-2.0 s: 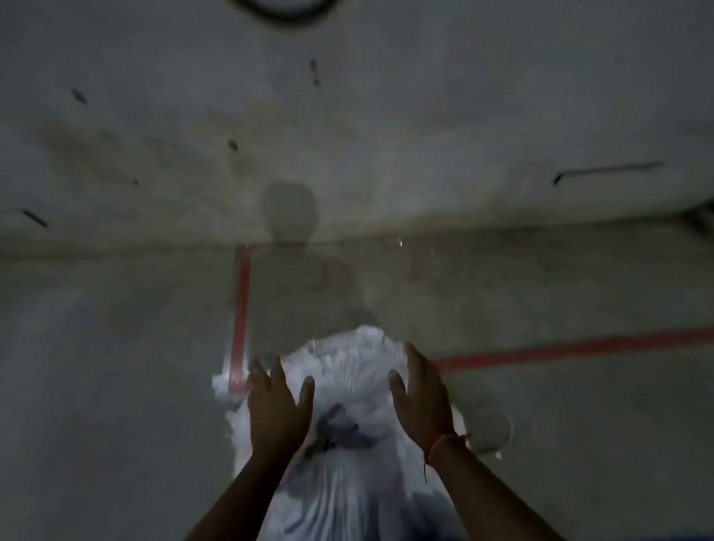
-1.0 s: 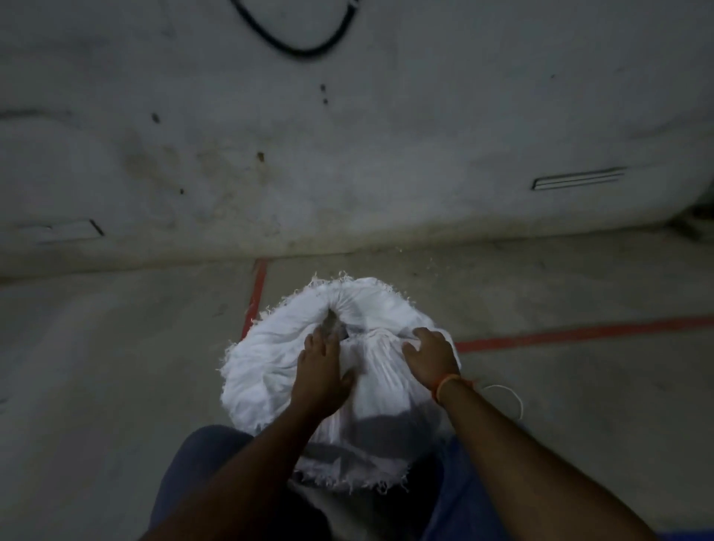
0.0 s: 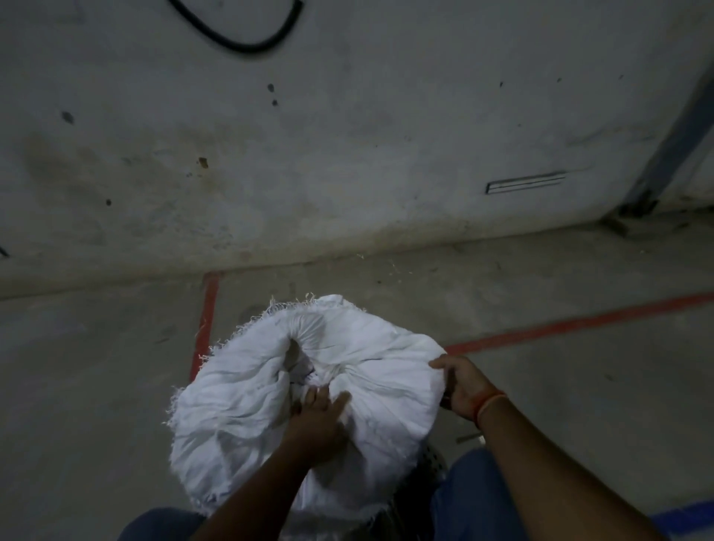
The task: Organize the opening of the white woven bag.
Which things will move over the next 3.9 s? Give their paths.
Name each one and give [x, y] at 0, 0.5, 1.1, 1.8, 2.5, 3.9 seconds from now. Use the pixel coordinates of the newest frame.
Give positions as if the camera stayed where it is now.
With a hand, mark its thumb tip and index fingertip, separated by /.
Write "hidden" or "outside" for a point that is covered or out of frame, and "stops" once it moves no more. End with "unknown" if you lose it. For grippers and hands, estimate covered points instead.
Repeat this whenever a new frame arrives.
white woven bag: [312, 407] [345, 407] [361, 400] [368, 405] [363, 425] [351, 394]
left hand: [346, 429]/[343, 390] [363, 278]/[357, 264] [418, 261]/[416, 257] [372, 232]/[377, 231] [396, 251]/[396, 225] [378, 207]/[344, 238]
right hand: [427, 367]/[416, 362] [458, 284]/[447, 275] [433, 263]/[440, 273] [471, 323]/[469, 327] [512, 209]/[532, 185] [430, 256]/[448, 203]

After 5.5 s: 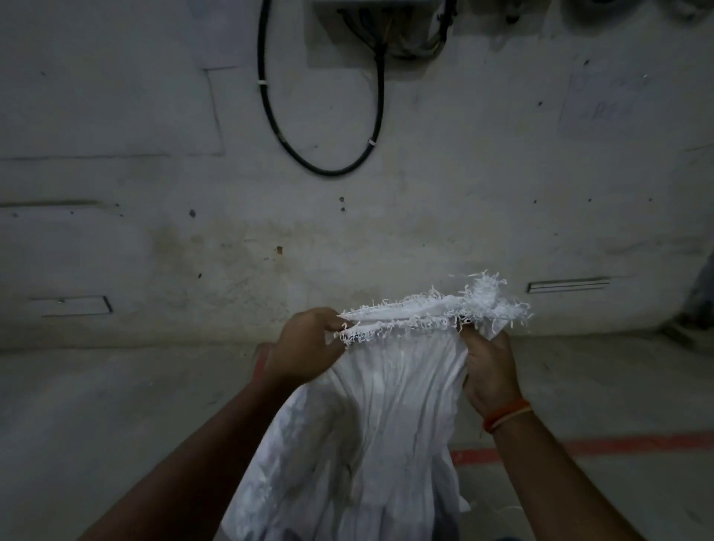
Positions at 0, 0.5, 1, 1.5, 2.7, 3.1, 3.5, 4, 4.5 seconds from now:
white woven bag: [368, 429] [378, 418] [374, 433] [360, 436] [352, 426] [348, 418] [344, 423] [338, 410] [330, 388]
left hand: [351, 337]/[352, 333] [381, 329]/[390, 326] [358, 385]/[369, 354] [341, 334]/[331, 352] [345, 336]/[335, 342] [347, 341]/[356, 334] [327, 369]/[331, 354] [323, 317]/[332, 313] [327, 310]/[334, 311]
right hand: [456, 322]/[456, 312] [385, 338]/[388, 318] [415, 340]/[423, 315] [413, 340]/[423, 332] [388, 340]/[387, 333] [362, 342]/[369, 318] unknown

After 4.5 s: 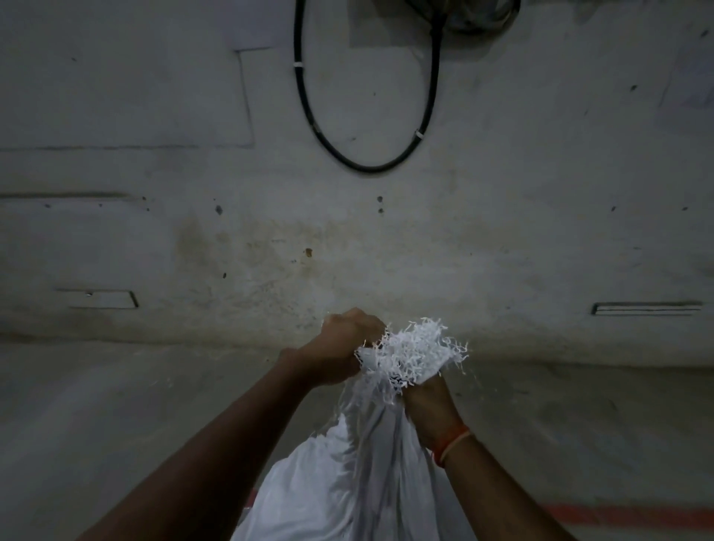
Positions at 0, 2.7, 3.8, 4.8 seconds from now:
white woven bag: [368, 463] [377, 495] outside [385, 526]
left hand: [367, 348]/[377, 353] [388, 449]/[387, 432] [408, 514]/[393, 452] [396, 473]/[378, 452]
right hand: [387, 363]/[392, 339] [372, 433]/[381, 406] [379, 473]/[377, 461] [375, 465]/[382, 443]

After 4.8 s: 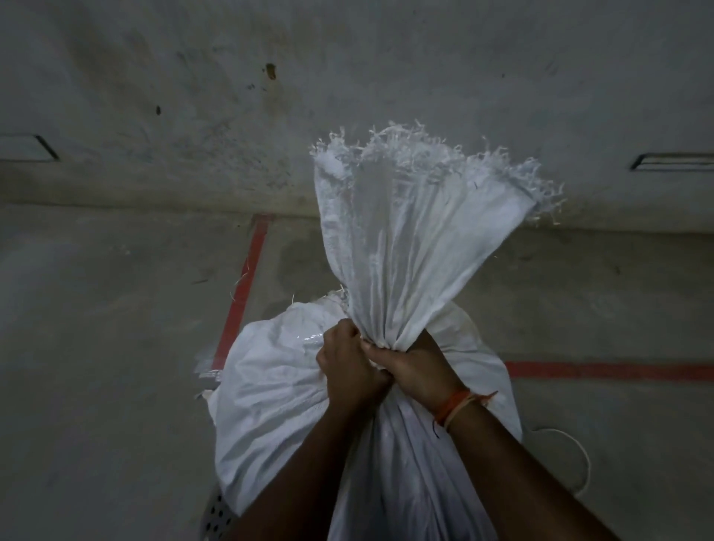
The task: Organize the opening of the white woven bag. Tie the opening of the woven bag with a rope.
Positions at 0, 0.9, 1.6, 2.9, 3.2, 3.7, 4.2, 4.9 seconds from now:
white woven bag: [374, 407] [364, 354] [350, 385] [358, 393] [356, 382] [348, 361] stops
left hand: [389, 348]/[367, 324] [388, 349]/[367, 348] [388, 327]/[358, 328] [409, 347]/[371, 337] [428, 372]/[370, 332] [586, 426]/[550, 361] [600, 467]/[599, 443] [557, 485]/[548, 466]
right hand: [362, 343]/[372, 315] [392, 393]/[392, 373] [380, 383]/[413, 322] [384, 402]/[408, 340] [404, 399]/[432, 336] [582, 412]/[602, 347] [624, 491]/[638, 462] [558, 499]/[567, 489]

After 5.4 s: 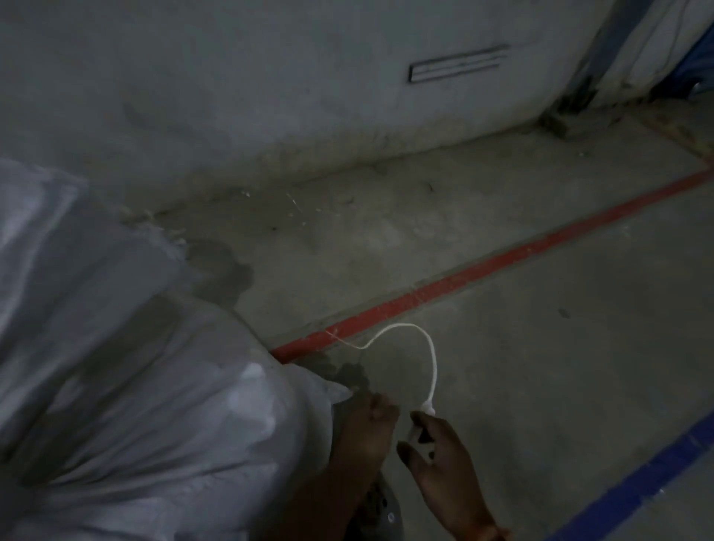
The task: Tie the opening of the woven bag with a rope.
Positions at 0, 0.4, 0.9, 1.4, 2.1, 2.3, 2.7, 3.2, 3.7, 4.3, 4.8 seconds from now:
white woven bag: [139, 402] [139, 402] [139, 402] [138, 420] [109, 454] [96, 470] [89, 481] [56, 513] outside stops
white plastic zip tie: [425, 334] [271, 254] [156, 276] [252, 276] [91, 467] [98, 491] [103, 493] [5, 532] outside outside [4, 529]
left hand: [394, 402]/[397, 403] [301, 353]/[329, 378] outside [25, 439]/outside outside outside outside outside outside outside outside
right hand: [397, 454]/[406, 420] [310, 488]/[296, 465] [131, 411]/[51, 459] [212, 393]/[165, 406] [38, 383]/[48, 347] [7, 408]/[59, 396] outside/[14, 410] outside outside outside outside

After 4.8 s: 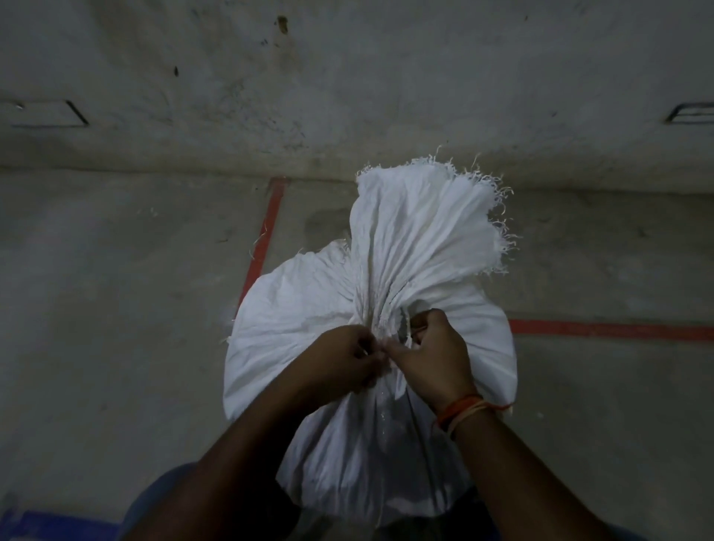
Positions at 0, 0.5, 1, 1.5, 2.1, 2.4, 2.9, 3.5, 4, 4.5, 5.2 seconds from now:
white plastic zip tie: [405, 326] [400, 329] [391, 334] [393, 330] [388, 325] [385, 323] [384, 325] [391, 324] [389, 322] [379, 327] [368, 309]
left hand: [385, 352]/[377, 359] [397, 350]/[387, 342] [382, 335]/[380, 339] [385, 330]/[385, 331] [391, 332]/[390, 327] [391, 330]/[388, 325] [393, 332]/[393, 327] [384, 318]/[400, 326] [373, 312]/[392, 320] [364, 317]/[367, 326] [358, 305]/[359, 311]
right hand: [384, 340]/[409, 325] [392, 345]/[391, 325] [408, 362]/[382, 340] [407, 357]/[380, 326] [403, 356]/[378, 324] [410, 357]/[383, 325] [397, 334]/[381, 321] [401, 329]/[392, 315] [404, 333]/[404, 324] [411, 344]/[398, 336] [420, 373]/[379, 321]

